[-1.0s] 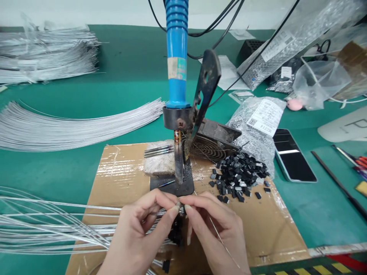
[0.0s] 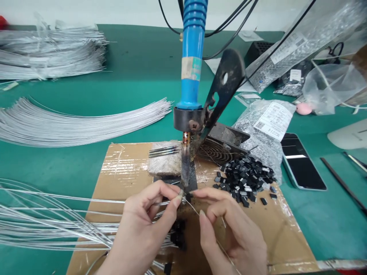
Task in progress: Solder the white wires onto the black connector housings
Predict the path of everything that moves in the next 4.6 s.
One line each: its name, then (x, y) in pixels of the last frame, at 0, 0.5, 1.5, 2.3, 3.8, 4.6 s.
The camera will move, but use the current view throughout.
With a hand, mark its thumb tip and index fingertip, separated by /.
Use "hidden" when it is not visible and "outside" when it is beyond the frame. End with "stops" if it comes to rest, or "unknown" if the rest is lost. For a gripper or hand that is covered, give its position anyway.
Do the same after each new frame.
pair of white wires: (95, 200) (93, 196) (93, 193) (91, 193) stops
thin silver solder wire: (202, 217) (202, 213) (202, 211) (201, 212) (202, 216) (209, 228)
left hand: (183, 199)/(180, 207) (183, 190)/(181, 198) (180, 192)/(180, 199) stops
right hand: (205, 212)/(208, 232) (199, 211)/(205, 228) (199, 209)/(205, 226) (198, 210)/(205, 228) (199, 208)/(203, 229) (197, 209)/(199, 226)

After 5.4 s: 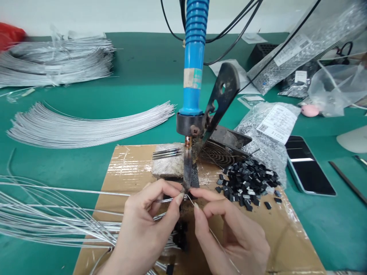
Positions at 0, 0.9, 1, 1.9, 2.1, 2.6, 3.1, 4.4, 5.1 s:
pair of white wires: (96, 192) (87, 200) (83, 199) (83, 199) (83, 199) (83, 199) hidden hidden hidden
black connector housing: (189, 196) (179, 209) (178, 206) stops
thin silver solder wire: (211, 231) (276, 235) (276, 235) (272, 228) (273, 229) (273, 229) (232, 257) (217, 245) (227, 242)
pair of white wires: hidden hidden hidden (91, 142) (87, 143) (61, 152) hidden (94, 206) (97, 203)
left hand: (179, 196)/(183, 205) (162, 204)/(167, 209) (151, 196)/(155, 198) (128, 131)/(128, 131) (122, 131)/(125, 133) (115, 142)/(113, 149) unknown
right hand: (200, 210)/(201, 225) (249, 204)/(254, 216) (250, 205)/(255, 214) (248, 202)/(252, 209) (247, 203)/(251, 211) (250, 202)/(254, 209) (209, 225)/(202, 240) (200, 216)/(187, 230) (205, 211)/(190, 213)

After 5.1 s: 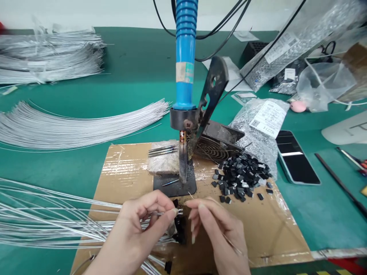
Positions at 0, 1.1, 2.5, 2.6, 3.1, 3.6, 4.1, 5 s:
thin silver solder wire: (222, 232) (213, 231) (211, 227) (211, 226) (211, 229) (212, 227) (212, 232) (256, 226)
left hand: (176, 206)/(173, 222) (181, 211)/(174, 225) (180, 206)/(176, 221) (181, 206)/(175, 220) (180, 207)/(175, 222) (178, 208)/(175, 221) (176, 208)/(176, 219) (174, 209)/(174, 212)
right hand: (201, 205)/(187, 208) (186, 212)/(180, 219) (189, 208)/(180, 211) (188, 209)/(180, 211) (186, 209)/(181, 216) (187, 210)/(182, 217) (188, 211)/(180, 214) (233, 210)/(232, 210)

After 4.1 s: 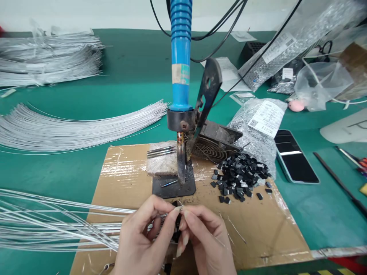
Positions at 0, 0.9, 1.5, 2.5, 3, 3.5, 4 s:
thin silver solder wire: (211, 233) (255, 226) (264, 229) (231, 229) (229, 227) (214, 223) (200, 215)
pair of white wires: (92, 207) (95, 207) (102, 206) (102, 206) (104, 205) (104, 202) (98, 198)
black connector housing: hidden hidden (227, 197) (193, 220) (190, 224) (189, 212) (184, 199)
left hand: (175, 209)/(175, 220) (174, 209)/(173, 213) (172, 209)/(173, 213) (182, 217)/(182, 228) (183, 217)/(180, 231) (184, 210)/(182, 220) (174, 198)/(177, 208)
right hand: (187, 211)/(179, 215) (232, 210)/(231, 210) (234, 203)/(230, 201) (192, 213)/(191, 221) (190, 218)/(189, 224) (217, 209)/(204, 187) (208, 210)/(207, 228)

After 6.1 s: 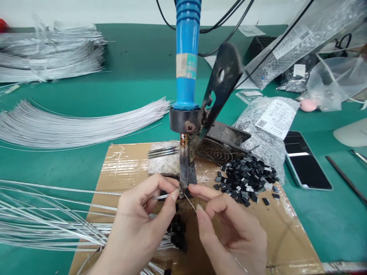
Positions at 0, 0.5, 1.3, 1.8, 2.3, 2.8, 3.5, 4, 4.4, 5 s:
thin silver solder wire: (200, 217) (200, 217) (201, 218) (202, 220) (208, 228) (208, 229) (209, 231) (210, 234) stops
pair of white wires: (92, 191) (90, 192) (88, 192) (88, 192) (87, 192) (87, 192) (86, 193) stops
right hand: (200, 208)/(204, 230) (199, 207)/(204, 230) (198, 207)/(203, 229) (199, 208)/(203, 230) (197, 208)/(201, 229) (198, 209)/(203, 230) (196, 211)/(198, 227) stops

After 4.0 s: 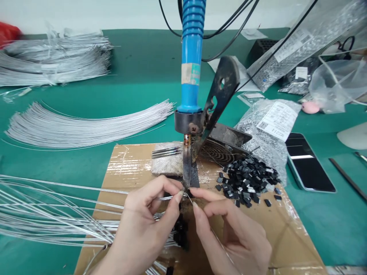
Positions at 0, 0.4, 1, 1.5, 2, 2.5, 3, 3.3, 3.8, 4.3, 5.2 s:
thin silver solder wire: (212, 231) (212, 232) (212, 232) (263, 225) (265, 222) (266, 225) (269, 247) (219, 245) (220, 244) (220, 242) (227, 242)
pair of white wires: (96, 189) (95, 190) (95, 190) (75, 195) (75, 195) (75, 195) hidden hidden hidden hidden hidden
black connector housing: (188, 194) (188, 194) (188, 195) (178, 205) stops
pair of white wires: hidden hidden hidden hidden (98, 138) (82, 140) (62, 182) (77, 200) (79, 202) (98, 204) (102, 200)
left hand: (179, 194)/(182, 204) (180, 194)/(182, 204) (180, 194)/(182, 204) (156, 199)/(161, 202) (138, 134)/(138, 123) (115, 124)/(115, 127) (113, 206)/(103, 217) (133, 215)/(125, 227) (141, 217)/(135, 230) (184, 215)/(179, 230) (180, 213)/(178, 224)
right hand: (199, 210)/(200, 225) (199, 210)/(198, 224) (198, 211)/(199, 226) (240, 200)/(247, 212) (242, 196)/(247, 203) (244, 195)/(247, 203) (244, 208)/(235, 216) (186, 234)/(190, 243) (186, 231)/(197, 251) (198, 213)/(194, 233) (190, 216)/(186, 226)

